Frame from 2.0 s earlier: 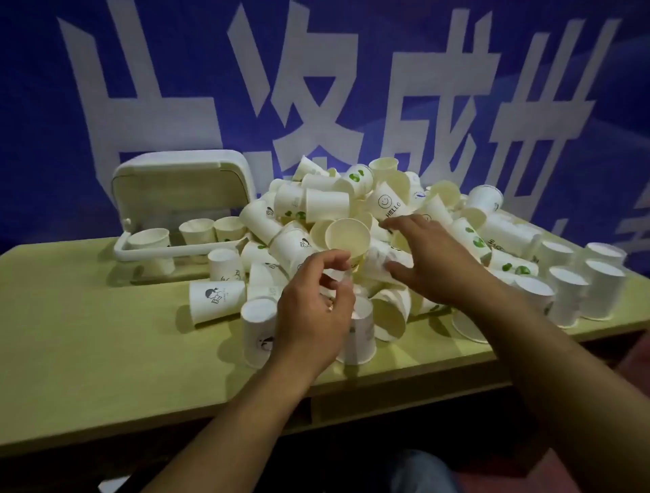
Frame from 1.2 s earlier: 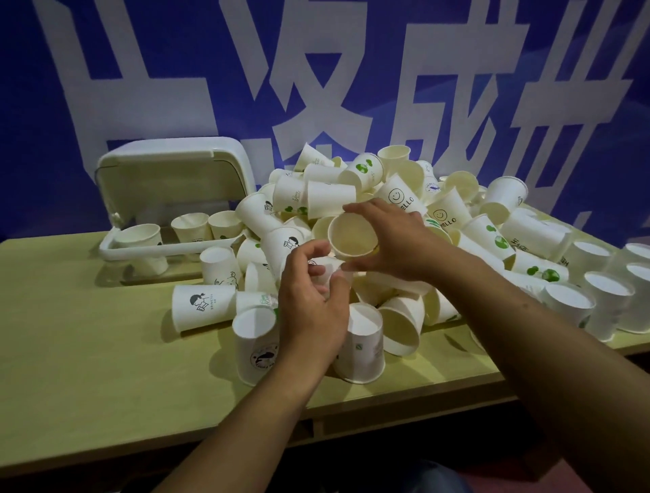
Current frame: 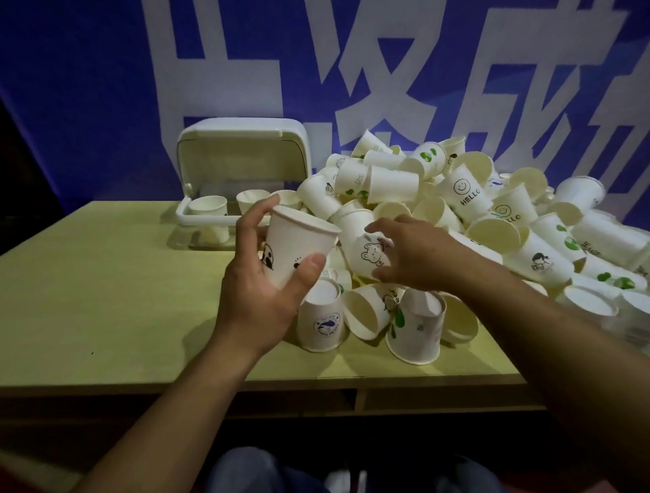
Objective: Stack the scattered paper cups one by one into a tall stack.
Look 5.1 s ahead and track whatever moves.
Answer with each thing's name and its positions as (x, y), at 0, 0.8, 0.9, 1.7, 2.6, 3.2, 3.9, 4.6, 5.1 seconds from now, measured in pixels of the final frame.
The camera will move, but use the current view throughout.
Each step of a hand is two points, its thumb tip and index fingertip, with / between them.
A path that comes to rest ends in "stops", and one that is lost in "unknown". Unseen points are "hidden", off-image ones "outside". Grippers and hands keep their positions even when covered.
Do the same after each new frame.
panda paper cup (base of the stack): (296, 247) (284, 278) (264, 279) (288, 326) (315, 305) (321, 311) (323, 316) (303, 309) (297, 305)
paper cup with cartoon line drawing: (370, 252) (286, 217) (264, 229) hidden hidden hidden hidden hidden hidden
paper cup with blue whale logo: (321, 316) (321, 316) (321, 316) (339, 226) hidden hidden hidden hidden hidden
paper cup with reading girl print: (352, 226) (352, 226) (352, 226) (352, 226) (352, 226) (354, 229) (319, 240) hidden hidden
paper cup with bear print: (371, 309) (371, 309) (371, 309) (371, 309) (371, 309) (371, 309) (371, 309) (371, 309) (348, 311)
left hand: (317, 259)/(277, 197) (309, 271)/(246, 189) (289, 269)/(235, 197) (296, 316)/(286, 264) (323, 297)/(293, 247) (333, 303)/(312, 252) (332, 306)/(303, 249) (313, 296)/(282, 257) (306, 295)/(275, 256)
right hand: (370, 273)/(364, 223) (315, 223)/(319, 188) (305, 244)/(297, 217) (345, 227)/(365, 195) (363, 245)/(351, 226) (343, 248)/(345, 194) (325, 243)/(337, 190) (369, 328)/(339, 282) (354, 319)/(326, 270)

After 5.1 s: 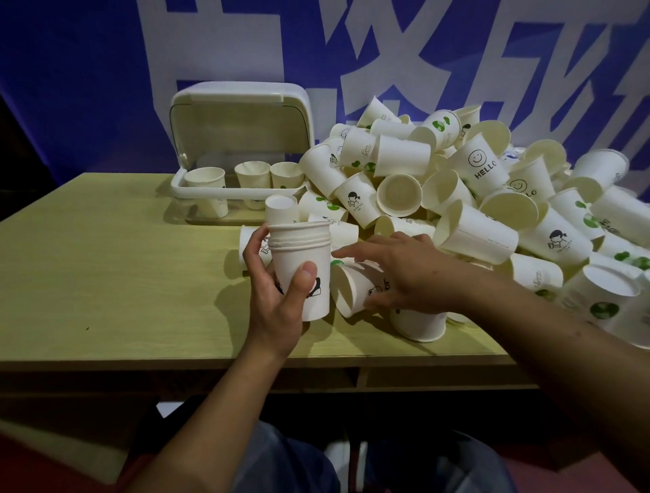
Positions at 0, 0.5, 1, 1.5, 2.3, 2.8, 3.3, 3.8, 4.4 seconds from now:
panda paper cup (base of the stack): (302, 282) (297, 281) (329, 297) (320, 295) (342, 315) (383, 307) (401, 282) (412, 299) (396, 287)
paper cup with bear print: (356, 288) (355, 271) (378, 179) (325, 239) hidden hidden hidden hidden hidden
paper cup with green leaf print: (418, 324) (418, 324) (418, 324) (418, 324) (412, 208) (419, 208) hidden hidden hidden
white paper cup with faint text: (477, 233) (477, 233) (477, 233) (477, 233) (477, 233) (477, 233) (486, 236) (473, 200) (412, 220)
left hand: (311, 271)/(277, 230) (304, 270)/(267, 227) (343, 289)/(309, 220) (330, 278)/(285, 213) (356, 308)/(337, 240) (403, 295)/(365, 216) (416, 269)/(383, 209) (432, 288)/(410, 221) (413, 266)/(376, 202)
right hand: (360, 297)/(331, 245) (349, 286)/(336, 234) (382, 169)/(414, 132) (351, 254)/(353, 223) (403, 216)/(432, 181) (396, 237)/(429, 162) (461, 240)/(455, 204) (465, 199)/(492, 146) (445, 244)/(433, 211)

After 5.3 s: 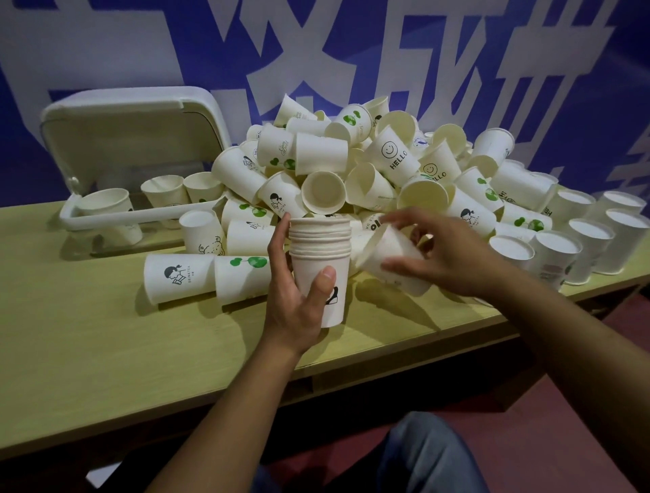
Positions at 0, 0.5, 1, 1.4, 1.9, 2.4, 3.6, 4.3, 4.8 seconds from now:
panda paper cup (base of the stack): (321, 290) (338, 306) (307, 289) (303, 289) (306, 321) (225, 319) (166, 353) (95, 361) (97, 365)
paper cup with HELLO smiley: (394, 260) (356, 203) (296, 220) hidden hidden hidden hidden hidden hidden
paper cup with reading girl print: (357, 252) (357, 252) (357, 252) (348, 268) (360, 199) (146, 248) hidden hidden hidden
paper cup with green leaves and grey text: (244, 278) (244, 278) (244, 278) (244, 278) (244, 278) (244, 278) (147, 220) hidden hidden
paper cup with reading girl print: (179, 278) (179, 278) (179, 278) (179, 278) (179, 278) (179, 278) (179, 278) (179, 278) (202, 294)
left hand: (333, 267)/(291, 213) (353, 284)/(329, 221) (313, 258)/(266, 212) (298, 245)/(264, 216) (313, 279)/(293, 230) (228, 264)/(178, 213) (177, 298)/(140, 244) (61, 311)/(8, 274) (61, 317)/(17, 275)
right hand: (384, 263)/(379, 217) (359, 187)/(374, 155) (361, 241)/(344, 212) (339, 281)/(326, 236) (361, 179)/(381, 145) (252, 242)/(249, 215) (184, 203)/(203, 148) (154, 280)/(126, 239) (177, 310)/(166, 255)

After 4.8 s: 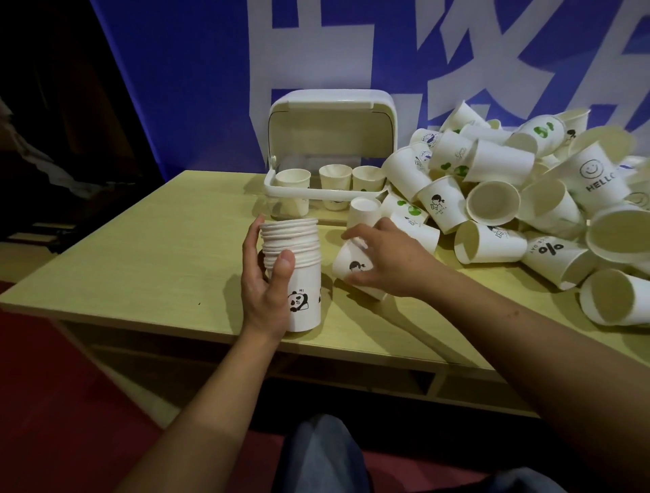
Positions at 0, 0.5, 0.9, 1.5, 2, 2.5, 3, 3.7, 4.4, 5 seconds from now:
panda paper cup (base of the stack): (298, 297) (433, 309) (569, 331) (608, 346) (611, 349) (616, 354) (609, 348) (604, 342) (616, 354) outside
paper cup with reading girl print: (357, 269) (478, 199) (601, 233) hidden hidden hidden hidden hidden hidden hidden
paper cup with green globe print: outside outside outside outside outside outside (637, 210) (616, 232) hidden hidden
left hand: (291, 254)/(264, 218) (458, 273)/(432, 203) (602, 283)/(561, 210) (644, 304)/(605, 231) (646, 303)/(608, 231) (649, 308)/(618, 229) (648, 301)/(603, 226) (649, 293)/(580, 224) outside/(616, 229) outside
right hand: (343, 276)/(342, 229) (481, 188)/(516, 139) (638, 248)/outside outside outside outside outside outside outside outside

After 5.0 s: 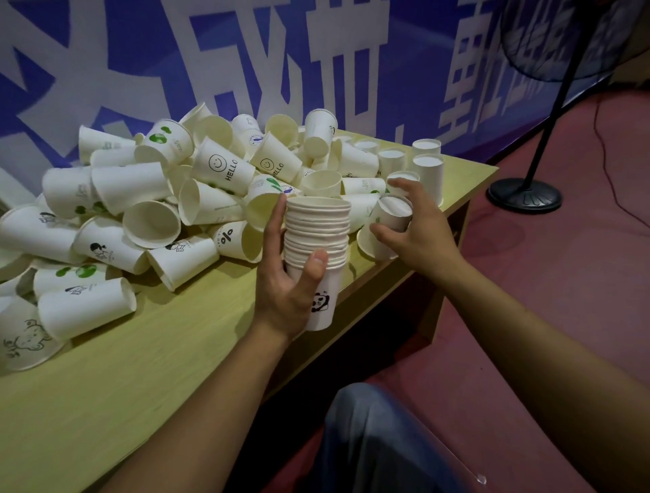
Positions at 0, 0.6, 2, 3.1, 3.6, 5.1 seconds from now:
panda paper cup (base of the stack): (316, 299) (319, 295) (322, 294) (299, 294) (296, 301) (230, 313)
paper cup with green print and grey text: (384, 227) (389, 204) (342, 175) hidden hidden hidden
paper cup with green round prints: (362, 211) hidden hidden (363, 225) (356, 176) hidden
left hand: (322, 248)/(284, 195) (329, 244)/(298, 189) (341, 242)/(314, 183) (307, 239)/(277, 187) (314, 252)/(292, 189) (223, 252)/(189, 209)
right hand: (370, 225)/(390, 179) (387, 200)/(411, 200) (351, 182)/(363, 143) (351, 235)/(353, 194) (358, 159)/(382, 129) (285, 262)/(283, 225)

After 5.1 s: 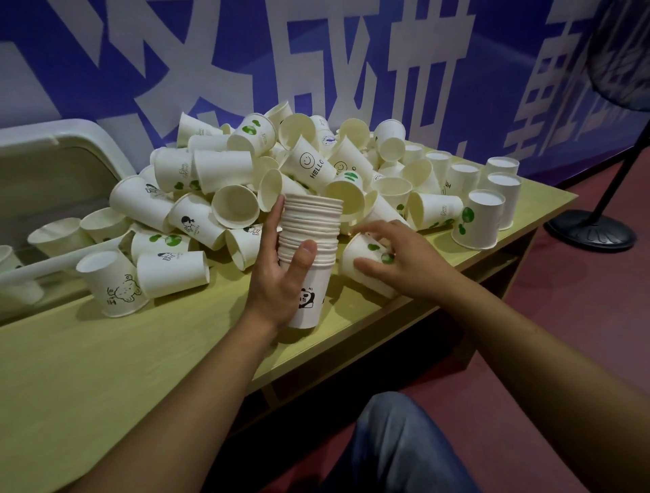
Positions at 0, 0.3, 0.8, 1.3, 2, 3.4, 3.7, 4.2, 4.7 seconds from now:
panda paper cup (base of the stack): (306, 297) (321, 301) (337, 301) (319, 293) (307, 290) (324, 290) (315, 290) (311, 294) (324, 297)
paper cup with green leaves and lettering: (370, 264) (412, 207) (409, 166) (333, 195) hidden hidden hidden hidden hidden
wide paper cup with green leaf print: (344, 196) (344, 196) (344, 196) (344, 196) (348, 200) (346, 178) hidden hidden hidden
paper cup with green leaf print: hidden hidden hidden hidden hidden (363, 245) (363, 245) (379, 191) (354, 156)
left hand: (311, 239)/(282, 196) (341, 249)/(322, 191) (366, 255)/(351, 193) (324, 237)/(298, 193) (304, 236)/(272, 196) (336, 237)/(310, 188) (314, 236)/(287, 196) (312, 239)/(289, 198) (346, 248)/(329, 194)
right hand: (357, 259)/(357, 223) (417, 189)/(435, 157) (417, 147)/(445, 120) (361, 202)/(360, 180) (340, 230)/(335, 167) (366, 186)/(370, 164) (357, 200)/(363, 178) (366, 186)/(393, 151) (380, 144)/(389, 155)

